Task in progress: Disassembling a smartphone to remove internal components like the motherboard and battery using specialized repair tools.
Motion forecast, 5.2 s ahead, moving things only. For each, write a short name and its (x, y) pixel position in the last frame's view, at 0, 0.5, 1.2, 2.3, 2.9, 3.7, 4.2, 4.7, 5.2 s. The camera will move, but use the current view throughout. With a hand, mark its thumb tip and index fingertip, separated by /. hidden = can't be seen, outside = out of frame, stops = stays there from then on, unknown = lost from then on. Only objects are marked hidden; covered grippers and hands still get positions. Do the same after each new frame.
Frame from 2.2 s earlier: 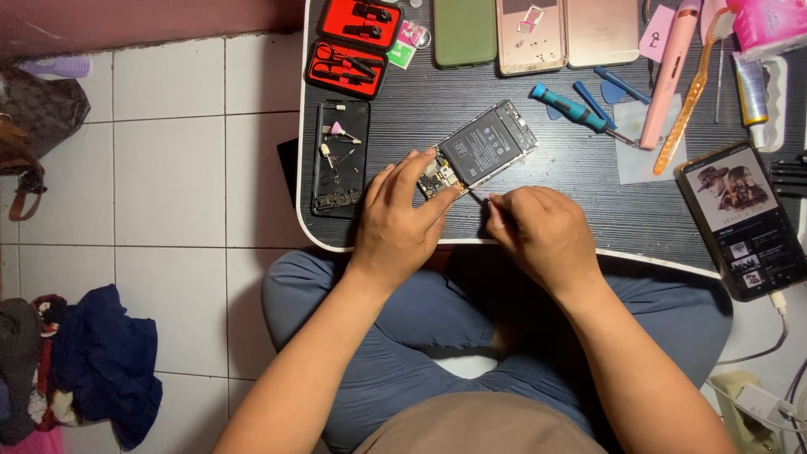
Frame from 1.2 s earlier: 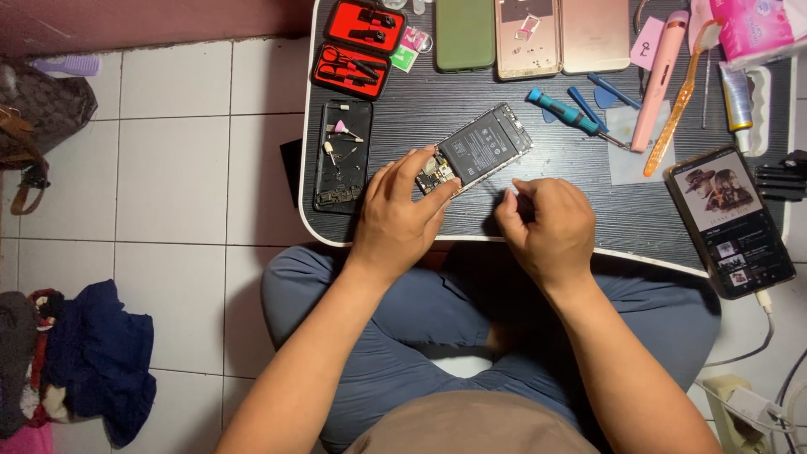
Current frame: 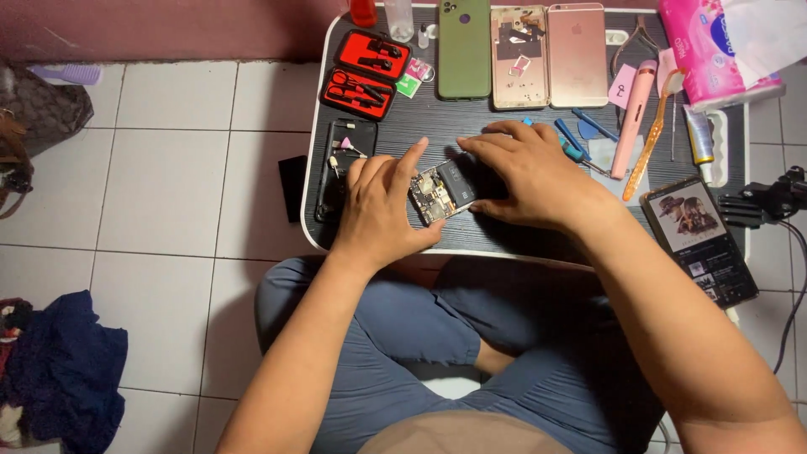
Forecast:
opened smartphone with exposed battery and motherboard: (459, 184) (460, 139) (463, 140) (461, 151) stops
left hand: (440, 219)/(426, 138) (417, 166)/(400, 54) (471, 128)/(459, 112) (468, 136)/(453, 118) stops
right hand: (476, 207)/(465, 145) (451, 180)/(466, 106) (491, 138)/(477, 153) (476, 150)/(477, 152) (474, 149)/(474, 150) (474, 152)/(475, 151) (473, 153)/(477, 151) (472, 153)/(476, 150) (478, 149)/(478, 147)

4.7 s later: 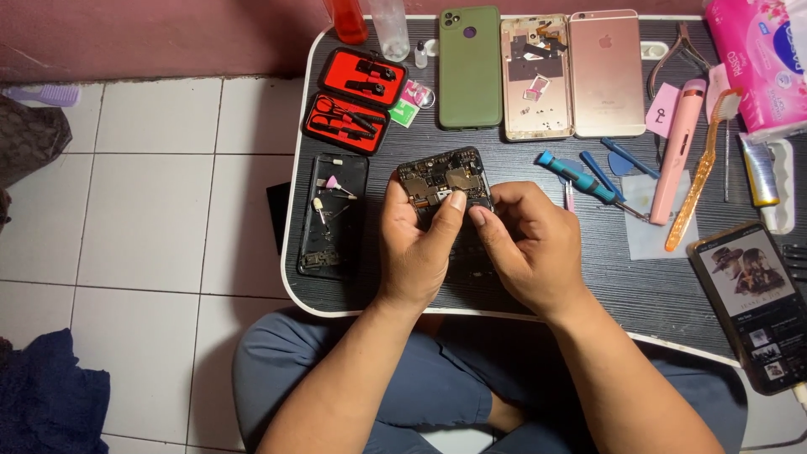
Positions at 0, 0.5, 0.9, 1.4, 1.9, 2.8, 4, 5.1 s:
opened smartphone with exposed battery and motherboard: (459, 218) (462, 216) (463, 219) (471, 224) (467, 229) (460, 232) (445, 229) (450, 213)
left hand: (468, 193)/(446, 174) (468, 198)/(449, 165) (461, 199)/(447, 150) (465, 206)/(452, 147) (459, 213)/(444, 145) (453, 215)/(445, 144) (454, 204)/(431, 146) (455, 207)/(407, 130)
right hand: (478, 209)/(483, 205) (485, 206)/(485, 202) (501, 193)/(479, 191) (494, 205)/(496, 200) (490, 220)/(486, 205) (481, 224)/(483, 221) (490, 222)/(477, 201) (488, 210)/(511, 167)

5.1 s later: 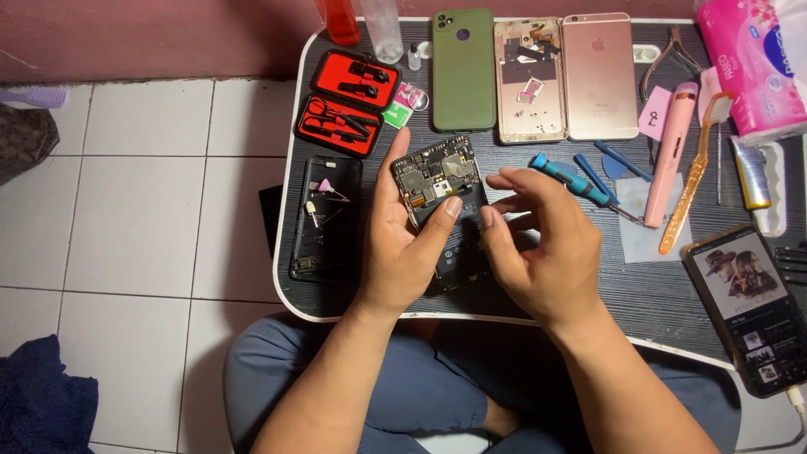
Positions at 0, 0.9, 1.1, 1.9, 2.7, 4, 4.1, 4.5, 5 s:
pink tweezers: (565, 196) (565, 196) (565, 196) (565, 196) (565, 196) (550, 232) (572, 240) (547, 231) (543, 227)
left hand: (455, 210)/(406, 133) (448, 209)/(394, 135) (449, 210)/(398, 138) (450, 211)/(416, 142) (446, 206)/(407, 137) (434, 195)/(405, 157) (438, 199)/(406, 159) (445, 203)/(411, 166) (457, 202)/(418, 171)
right hand: (488, 214)/(511, 171) (444, 247)/(467, 174) (446, 249)/(469, 174) (444, 251)/(476, 176) (442, 253)/(483, 182) (572, 230)/(563, 176) (536, 268)/(567, 197) (509, 225)/(512, 208) (494, 210)/(499, 207)

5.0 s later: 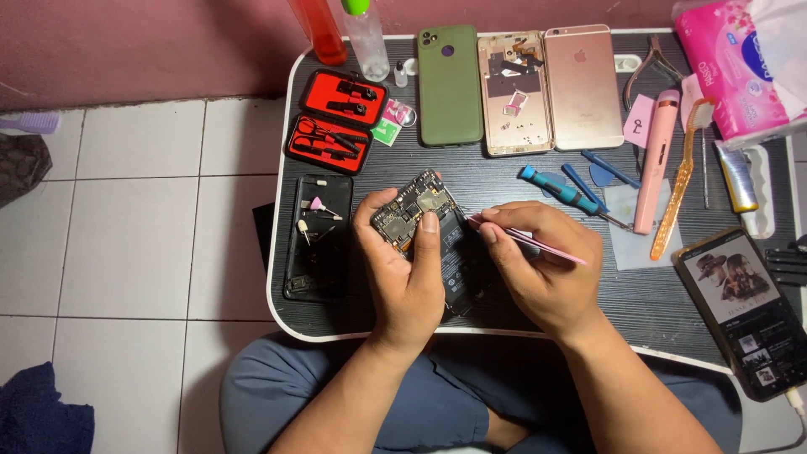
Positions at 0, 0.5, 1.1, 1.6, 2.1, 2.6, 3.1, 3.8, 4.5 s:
opened smartphone with exposed battery and motherboard: (441, 242) (439, 237) (441, 239) (441, 236) (458, 231) (459, 230) (459, 230) (459, 233) (459, 225)
pink tweezers: (527, 240) (514, 238) (505, 251) (531, 246) (527, 227) (523, 230) (517, 234) (517, 234) (517, 216)
left hand: (442, 218)/(402, 189) (436, 215)/(400, 192) (436, 215)/(397, 193) (436, 214)/(394, 195) (450, 223)/(403, 177) (444, 227)/(437, 199) (440, 229)/(434, 208) (437, 228)/(436, 210) (433, 215)/(438, 187)
right hand: (479, 225)/(484, 221) (475, 222)/(477, 220) (470, 225)/(470, 227) (487, 224)/(487, 212) (481, 228)/(485, 209) (477, 229)/(482, 213) (476, 231)/(480, 217) (475, 231)/(479, 218) (480, 218)/(481, 197)

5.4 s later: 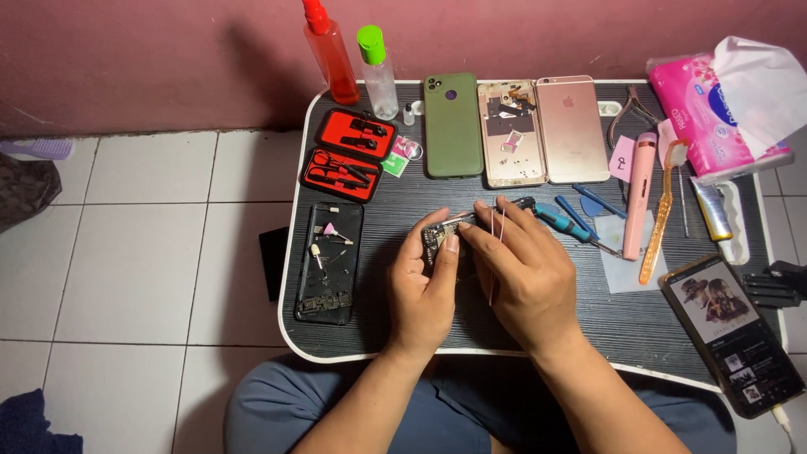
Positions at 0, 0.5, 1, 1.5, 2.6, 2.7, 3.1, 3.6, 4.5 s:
opened smartphone with exposed battery and motherboard: (464, 232) (466, 234) (467, 236) (467, 238) (474, 260) (475, 265) (474, 278) (476, 279) (459, 287)
pink tweezers: (496, 246) (496, 252) (497, 257) (494, 277) (582, 301) (586, 293) (651, 325) stops
left hand: (456, 241)/(451, 215) (456, 243)/(452, 219) (456, 243)/(452, 217) (455, 243)/(451, 219) (440, 249)/(425, 206) (444, 251)/(423, 208) (461, 245)/(450, 215) (466, 251)/(459, 218) (447, 289)/(445, 252)
right hand: (475, 232)/(458, 226) (474, 232)/(458, 226) (470, 235)/(456, 227) (466, 238)/(456, 231) (597, 294)/(595, 266) (606, 294)/(601, 265) (472, 345)/(517, 272) (463, 326)/(495, 253) (661, 157)/(694, 122)

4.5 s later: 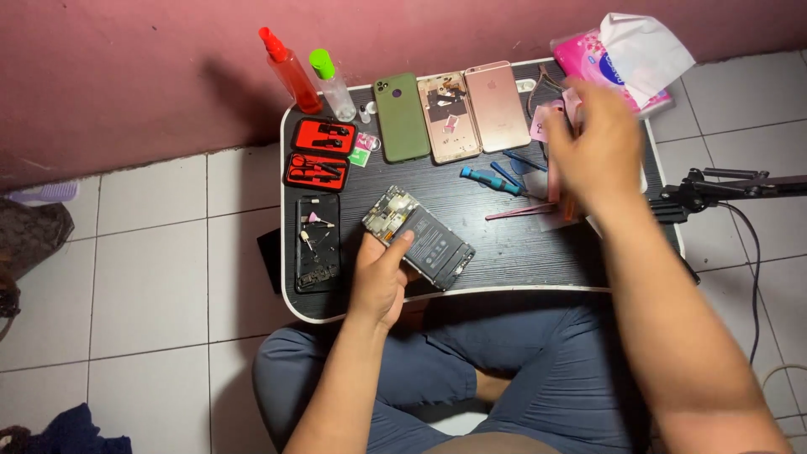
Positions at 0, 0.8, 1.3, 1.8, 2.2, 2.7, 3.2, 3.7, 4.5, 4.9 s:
opened smartphone with exposed battery and motherboard: (419, 238) (384, 249) (377, 246) (439, 190) (514, 197) (467, 204) (432, 217) (424, 229) stops
pink tissue pack: (610, 71) (616, 40) (439, 215) (465, 176) (449, 220) (428, 236) (410, 244) (434, 226) stops
left hand: (408, 240)/(405, 214) (369, 249)/(367, 221) (362, 232)/(347, 217) (432, 181)/(421, 187) (438, 197)/(407, 151) (419, 219)/(411, 224) (415, 255)/(366, 199) (415, 254)/(403, 207) (436, 251)/(419, 190) (433, 269)/(425, 187)
right hand: (553, 114)/(570, 85) (614, 60)/(657, 12) (457, 226)/(454, 183) (435, 241)/(464, 160) (494, 232)/(527, 183) (453, 250)/(489, 181) (456, 255)/(436, 191) (443, 257)/(436, 207) (505, 200)/(506, 185) (511, 189)/(511, 177)

